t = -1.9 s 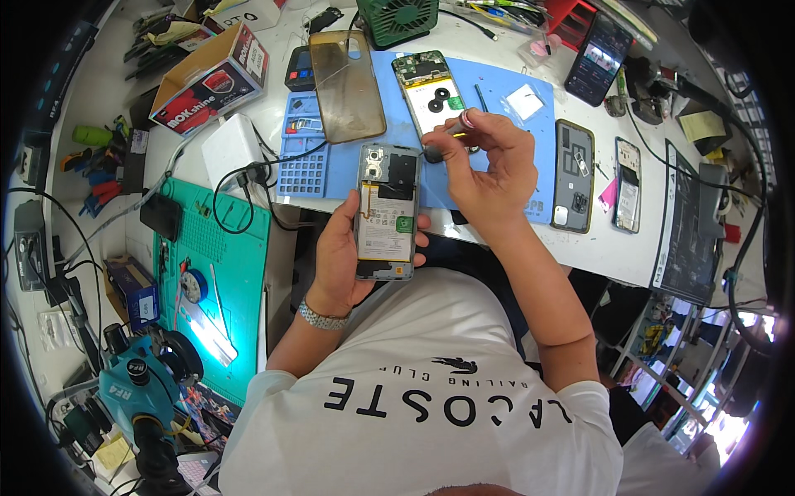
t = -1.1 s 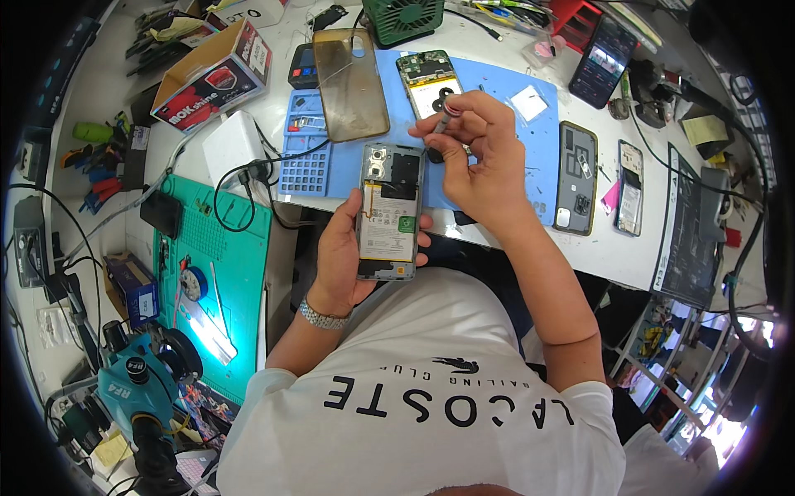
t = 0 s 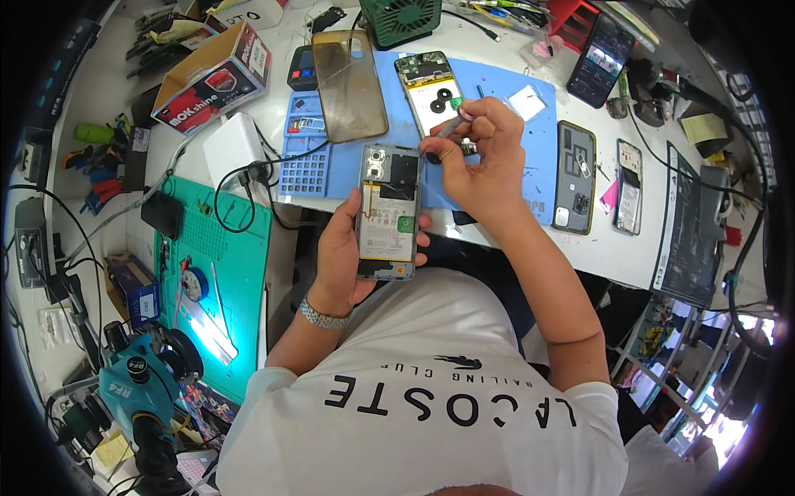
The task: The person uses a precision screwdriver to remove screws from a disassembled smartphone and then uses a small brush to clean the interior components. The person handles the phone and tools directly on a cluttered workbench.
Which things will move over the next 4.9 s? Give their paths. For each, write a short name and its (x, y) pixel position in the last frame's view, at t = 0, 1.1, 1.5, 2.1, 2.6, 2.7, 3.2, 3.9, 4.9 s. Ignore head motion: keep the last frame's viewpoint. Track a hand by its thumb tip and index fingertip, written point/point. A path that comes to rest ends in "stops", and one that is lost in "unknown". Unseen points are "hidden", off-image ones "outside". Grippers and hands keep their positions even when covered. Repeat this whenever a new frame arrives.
opened smartphone with grey inner frame: (389, 212) (389, 212) (383, 213) (382, 213) (381, 212) (382, 210) (383, 214) (380, 214) (373, 203)
precision screwdriver with red cap: (448, 128) (442, 126) (426, 132) (424, 137) (428, 132) (422, 129) (419, 135) (416, 135) (516, 136)
left hand: (352, 191)/(410, 192) (353, 190)/(409, 191) (351, 192)/(403, 191) (349, 192)/(400, 189) (347, 191)/(399, 190) (347, 192)/(399, 189) (349, 190)/(403, 191) (349, 191)/(401, 194) (350, 204)/(382, 184)
right hand: (445, 139)/(461, 101) (443, 139)/(450, 101) (424, 145)/(434, 108) (428, 148)/(427, 111) (437, 141)/(430, 110) (435, 142)/(423, 111) (430, 146)/(415, 114) (423, 145)/(414, 112) (511, 144)/(513, 118)

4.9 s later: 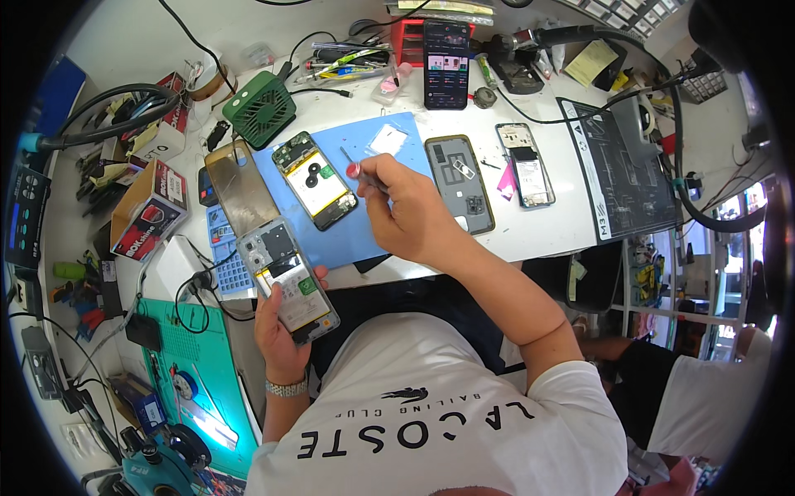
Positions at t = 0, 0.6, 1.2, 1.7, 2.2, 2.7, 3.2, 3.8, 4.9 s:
opened smartphone with grey inner frame: (288, 280) (301, 286) (312, 284) (308, 285) (305, 293) (311, 293) (310, 293) (318, 299) (329, 300)
precision screwdriver with red cap: (369, 181) (394, 149) (323, 160) (326, 151) (335, 123) (259, 182) (252, 190) (285, 239) (313, 217)
opened black smartphone with yellow-edged battery: (314, 180) (314, 180) (301, 185) (283, 199) (248, 216) stops
left hand: (269, 287)/(292, 262) (287, 285)/(287, 263) (302, 277)/(297, 254) (295, 277)/(294, 255) (270, 274)/(292, 262) (278, 270)/(300, 263) (278, 270)/(300, 265) (285, 266)/(308, 268) (300, 266)/(324, 270)
right hand: (369, 189)/(359, 168) (391, 157)/(381, 148) (318, 176)/(326, 154) (319, 170)/(326, 162) (326, 141)/(328, 135) (262, 183)/(258, 180) (257, 191)/(252, 186) (296, 239)/(286, 236) (309, 238)/(310, 232)

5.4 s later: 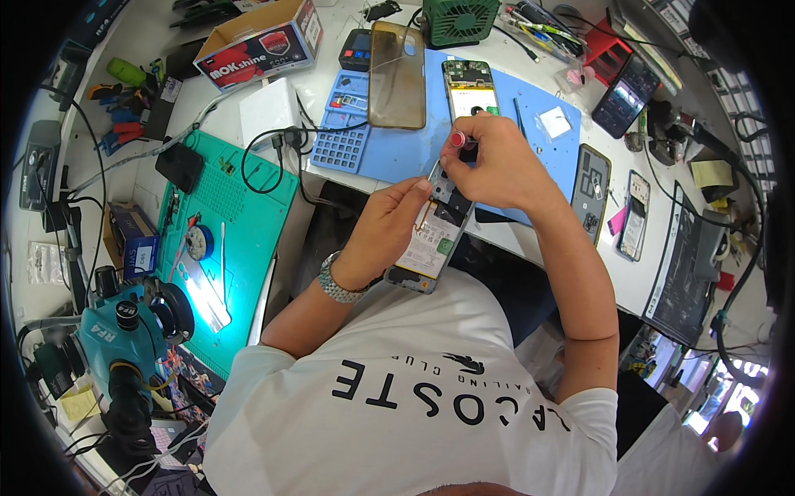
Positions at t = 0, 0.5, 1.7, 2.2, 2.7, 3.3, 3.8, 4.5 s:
opened smartphone with grey inner frame: (434, 229) (434, 229) (434, 227) (433, 225) (432, 225) (431, 225) (426, 232) (418, 235)
precision screwdriver with red cap: (461, 140) (461, 138) (455, 133) (500, 109) (490, 134) (483, 136) (447, 162) (445, 152)
left hand: (426, 185)/(444, 197) (427, 183)/(443, 201) (425, 183)/(442, 199) (421, 181)/(441, 192) (419, 178)/(441, 190) (418, 180)/(440, 188) (413, 179)/(433, 182) (403, 180)/(421, 178)
right hand: (450, 159)/(457, 156) (451, 159)/(455, 159) (452, 156)/(457, 156) (487, 115)/(493, 79) (470, 142)/(516, 117) (465, 145)/(505, 120) (461, 161)/(441, 136) (451, 158)/(443, 128)

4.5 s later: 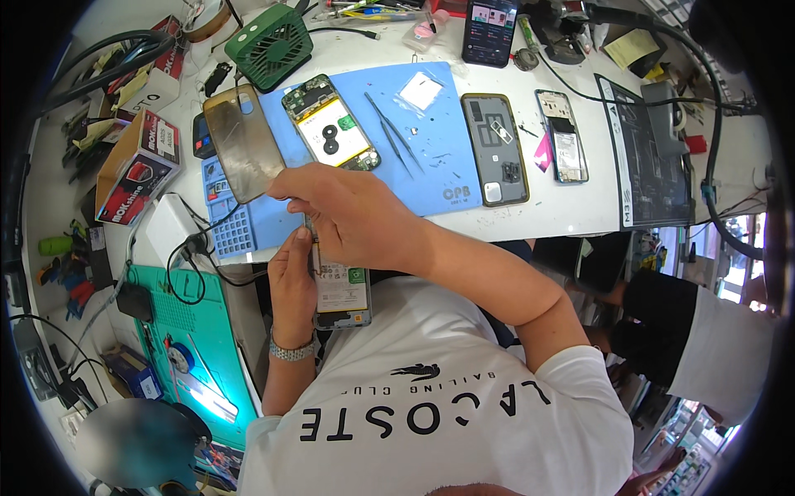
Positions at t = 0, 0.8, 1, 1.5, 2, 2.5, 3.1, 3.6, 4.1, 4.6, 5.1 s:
opened smartphone with grey inner frame: (340, 273) (343, 270) (344, 264) (346, 266) (346, 260) (341, 266) (323, 265) (309, 260) (317, 253) (325, 241) (327, 239)
precision screwdriver with red cap: (298, 205) (304, 193) (307, 180) (300, 193) (313, 192) (343, 107) (358, 94) (422, 50) (385, 58) (336, 142) (317, 157)
opened black smartphone with yellow-edged battery: (332, 126) (332, 126) (332, 126) (332, 126) (332, 126) (332, 126) (336, 121) (390, 74) (375, 74) stops
left hand: (299, 233)/(319, 218) (305, 232)/(326, 222) (308, 228)/(334, 223) (311, 229)/(333, 221) (310, 230)/(333, 219) (305, 235)/(330, 225) (283, 239)/(310, 227) (264, 237)/(293, 224) (301, 245)/(297, 215) (320, 240)/(303, 203) (326, 239)/(307, 199)
right hand: (314, 201)/(278, 189) (312, 193)/(285, 173) (317, 184)/(295, 159) (313, 195)/(290, 174) (320, 196)/(299, 174) (324, 161)/(351, 81) (338, 123)/(367, 117) (394, 68)/(414, 71) (384, 84)/(384, 60) (356, 145)/(325, 116) (319, 173)/(308, 132)

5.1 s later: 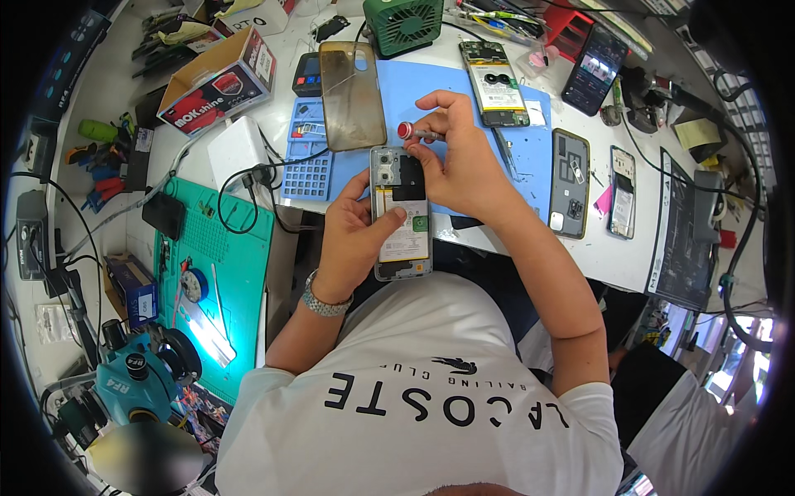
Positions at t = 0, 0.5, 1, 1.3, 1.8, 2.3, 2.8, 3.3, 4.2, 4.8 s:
precision screwdriver with red cap: (422, 134) (411, 139) (452, 106) (448, 124) (443, 124) (408, 125) (418, 125) (415, 128) (406, 121) (414, 119)
right hand: (417, 149)/(423, 109) (411, 155)/(417, 110) (430, 123)/(455, 82) (420, 131)/(462, 97) (416, 137)/(450, 100) (410, 130)/(407, 104) (426, 124)/(418, 95) (418, 125)/(414, 101) (415, 119)/(411, 87) (415, 120)/(420, 95)

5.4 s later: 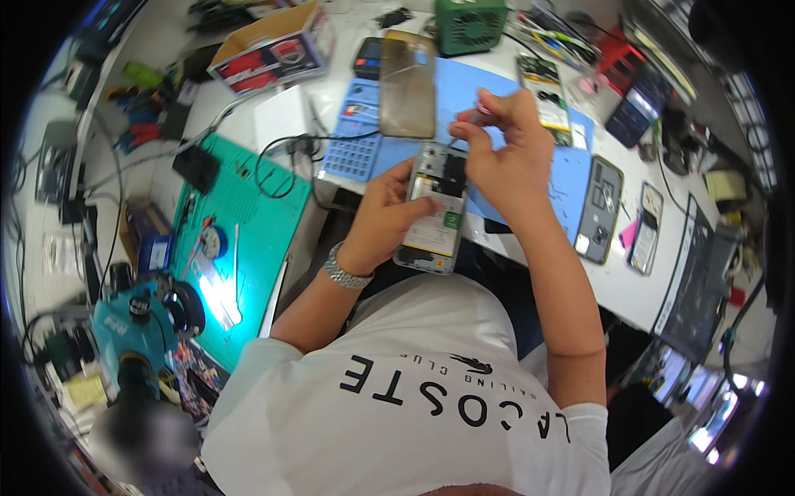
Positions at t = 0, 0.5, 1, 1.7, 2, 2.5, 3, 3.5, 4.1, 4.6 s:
opened smartphone with grey inner frame: (434, 208) (457, 195) (460, 182) (449, 134) (444, 131) (426, 130) (426, 130) stops
precision screwdriver with red cap: (471, 123) (483, 123) (533, 111) (581, 225) (651, 224) (526, 161) (514, 149) (510, 161) (510, 165) (548, 139)
left hand: (441, 206)/(444, 162) (458, 196)/(461, 160) (465, 188)/(442, 146) (464, 196)/(420, 101) (467, 189)/(402, 103) (457, 180)/(374, 111) (458, 178)/(376, 115) (461, 179)/(386, 111) stops
right hand: (476, 125)/(481, 100) (482, 125)/(508, 92) (518, 111)/(569, 82) (574, 223)/(612, 213) (641, 229)/(654, 209) (530, 175)/(524, 146) (506, 168)/(515, 126) (497, 168)/(514, 129) (500, 172)/(514, 133) (534, 154)/(572, 119)

